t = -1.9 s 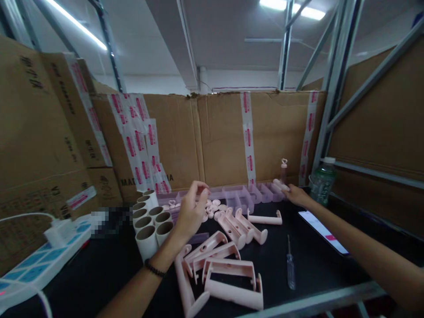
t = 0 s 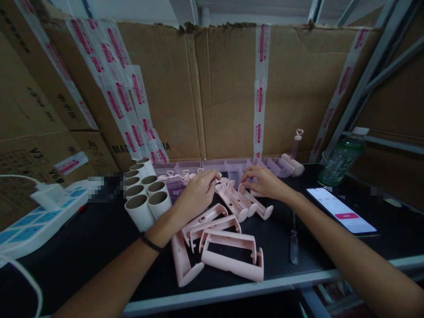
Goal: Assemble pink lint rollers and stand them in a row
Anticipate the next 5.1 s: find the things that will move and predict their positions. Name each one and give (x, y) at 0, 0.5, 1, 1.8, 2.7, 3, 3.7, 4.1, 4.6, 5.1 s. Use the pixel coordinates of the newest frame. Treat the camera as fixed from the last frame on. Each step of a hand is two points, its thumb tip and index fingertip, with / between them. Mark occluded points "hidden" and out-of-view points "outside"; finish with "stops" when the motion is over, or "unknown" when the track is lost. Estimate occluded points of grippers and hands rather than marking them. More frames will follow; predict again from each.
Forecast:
white paper roll: (160, 206) (160, 206) (160, 206) (162, 213) (167, 192) (180, 138) (208, 155) (211, 163) stops
round pink end cap: hidden hidden hidden hidden (212, 173) (215, 162) (233, 159) (234, 165) (233, 166) (232, 171)
left hand: (214, 182)/(221, 182) (213, 184)/(220, 184) (208, 183)/(214, 181) (163, 200)/(157, 203) (167, 172)/(162, 178) (167, 134)/(163, 138) (195, 153)/(188, 149) (195, 160)/(194, 157) (195, 162)/(196, 156) (201, 164)/(201, 161)
right hand: (245, 183)/(243, 185) (245, 181)/(243, 183) (246, 175)/(244, 177) (235, 174)/(232, 173) (214, 183)/(210, 178) (215, 170)/(213, 162) (229, 168)/(230, 155) (227, 175)/(228, 157) (227, 176)/(225, 151) (225, 183)/(224, 157)

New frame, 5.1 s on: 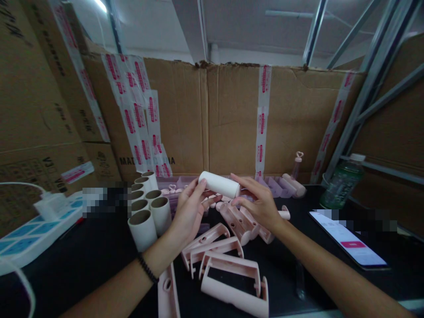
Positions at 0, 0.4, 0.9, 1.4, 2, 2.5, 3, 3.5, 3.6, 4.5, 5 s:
white paper roll: (219, 185) (215, 195) (222, 199) (228, 201) (229, 200) (230, 199) (232, 194) (227, 187) (224, 183) (203, 194) (205, 196)
round pink end cap: (238, 191) (228, 206) (226, 219) (228, 224) (230, 222) (232, 221) (230, 214) (216, 202) hidden hidden hidden
left hand: (209, 182)/(209, 179) (209, 186)/(212, 187) (224, 197)/(224, 182) (232, 205)/(226, 179) (237, 228)/(229, 180) (237, 231)/(230, 180) (237, 219)/(231, 183) (222, 195)/(226, 179) (214, 188)/(219, 176) (189, 181)/(193, 193) (190, 185)/(194, 193)
right hand: (231, 202)/(232, 176) (229, 216)/(222, 189) (221, 226)/(223, 182) (222, 225)/(232, 171) (224, 227)/(234, 169) (223, 226)/(236, 169) (224, 216)/(238, 166) (225, 206)/(247, 162) (226, 202)/(247, 162) (224, 191)/(223, 190) unknown

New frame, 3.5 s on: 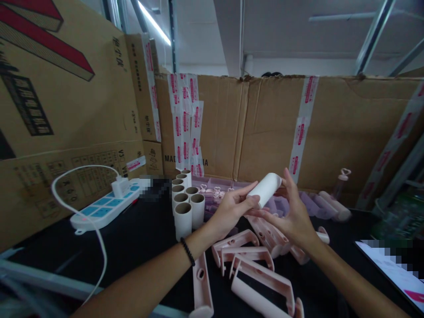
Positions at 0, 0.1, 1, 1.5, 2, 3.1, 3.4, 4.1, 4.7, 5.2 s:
white paper roll: (264, 191) (261, 187) (239, 194) (241, 196) hidden (250, 194) (253, 193) (254, 190) stops
round pink end cap: hidden hidden hidden hidden (263, 179) (273, 199) (276, 196) (276, 194) (280, 194) (282, 192)
left hand: (261, 198)/(261, 183) (252, 190)/(256, 180) (228, 180)/(230, 191) (228, 184)/(230, 192) unknown
right hand: (259, 209)/(286, 170) (261, 206)/(287, 169) (253, 195)/(252, 194) unknown

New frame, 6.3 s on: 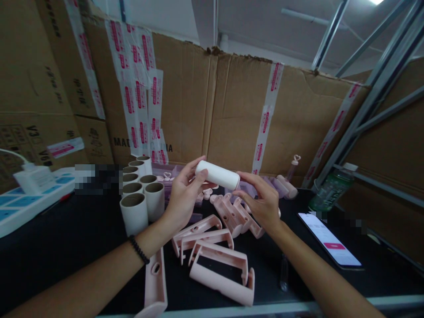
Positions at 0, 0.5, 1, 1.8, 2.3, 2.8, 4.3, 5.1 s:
white paper roll: (218, 175) (219, 192) (228, 194) (223, 185) (230, 174) (224, 180) (204, 184) (212, 185)
pink roller frame: (274, 213) (274, 213) (274, 213) (274, 213) (274, 213) (274, 213) (265, 182) (230, 179)
round pink end cap: (238, 183) (222, 214) (225, 217) (225, 185) (236, 191) (228, 200) (206, 204) (219, 202)
left hand: (208, 172)/(206, 160) (217, 179)/(214, 174) (228, 190)/(228, 175) (219, 181)/(224, 177) (224, 186)/(223, 169) (228, 190)/(214, 159) (205, 173)/(202, 170) (211, 178)/(203, 172)
right hand: (235, 193)/(238, 176) (222, 221)/(229, 176) (223, 221)/(241, 164) (229, 209)/(238, 165) (235, 188)/(234, 177) (230, 190)/(230, 179) (266, 173)/(264, 173) (228, 163)/(221, 175)

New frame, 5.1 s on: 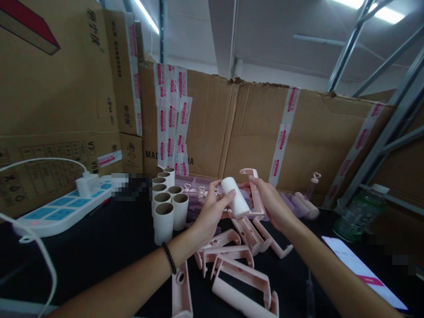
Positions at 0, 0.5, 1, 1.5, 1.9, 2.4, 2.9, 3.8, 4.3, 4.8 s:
white paper roll: (235, 197) (239, 199) (236, 201) (232, 204) (235, 205) (236, 204) (242, 206) (247, 213) (246, 213) (231, 199)
pink roller frame: (255, 193) (253, 197) (249, 209) (241, 218) (244, 217) (245, 218) (257, 218) (262, 224) (259, 222) (249, 199)
round pink end cap: (242, 215) (244, 217) (235, 221) hidden hidden hidden hidden hidden hidden hidden
left hand: (235, 191)/(226, 184) (240, 193)/(231, 185) (241, 195)/(235, 182) (243, 201)/(238, 186) (245, 203)/(242, 187) (247, 207)/(243, 185) (252, 212)/(245, 190) (258, 222)/(249, 207) (254, 212)/(251, 200) (230, 184)/(242, 184)
right hand: (250, 177)/(242, 188) (246, 184)/(237, 191) (253, 183)/(247, 181) (246, 190)/(240, 192) (250, 188)/(244, 196) (249, 187)/(246, 198) (276, 179)/(260, 180) (281, 184)/(261, 185) (281, 184)/(260, 183) (241, 204)/(249, 175)

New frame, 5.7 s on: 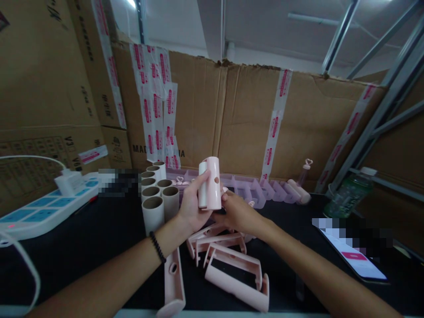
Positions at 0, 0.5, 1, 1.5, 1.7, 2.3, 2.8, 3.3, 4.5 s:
white paper roll: (203, 185) (200, 184) (194, 180) (200, 182) (202, 184) (206, 186) (209, 186) (209, 189) (212, 189)
pink roller frame: (213, 183) (211, 182) (207, 178) (212, 181) (214, 183) (218, 185) (221, 186) (221, 189) (224, 190)
translucent purple handle: hidden hidden (231, 181) (237, 179) (238, 179) (241, 180) (243, 182) (242, 191) (245, 189)
left hand: (210, 173)/(218, 176) (208, 172)/(213, 179) (202, 168)/(207, 174) (210, 170)/(207, 174) (212, 172)/(208, 176) (217, 174)/(212, 177) (221, 175)/(215, 179) (224, 181)/(219, 182) (230, 181)/(224, 182)
right hand: (213, 214)/(213, 215) (202, 221)/(205, 216) (237, 190)/(240, 190) (254, 183)/(254, 176) (253, 185)/(253, 177) (253, 185)/(255, 177) (252, 187)/(253, 180) (248, 195)/(245, 189) (243, 193)/(243, 191)

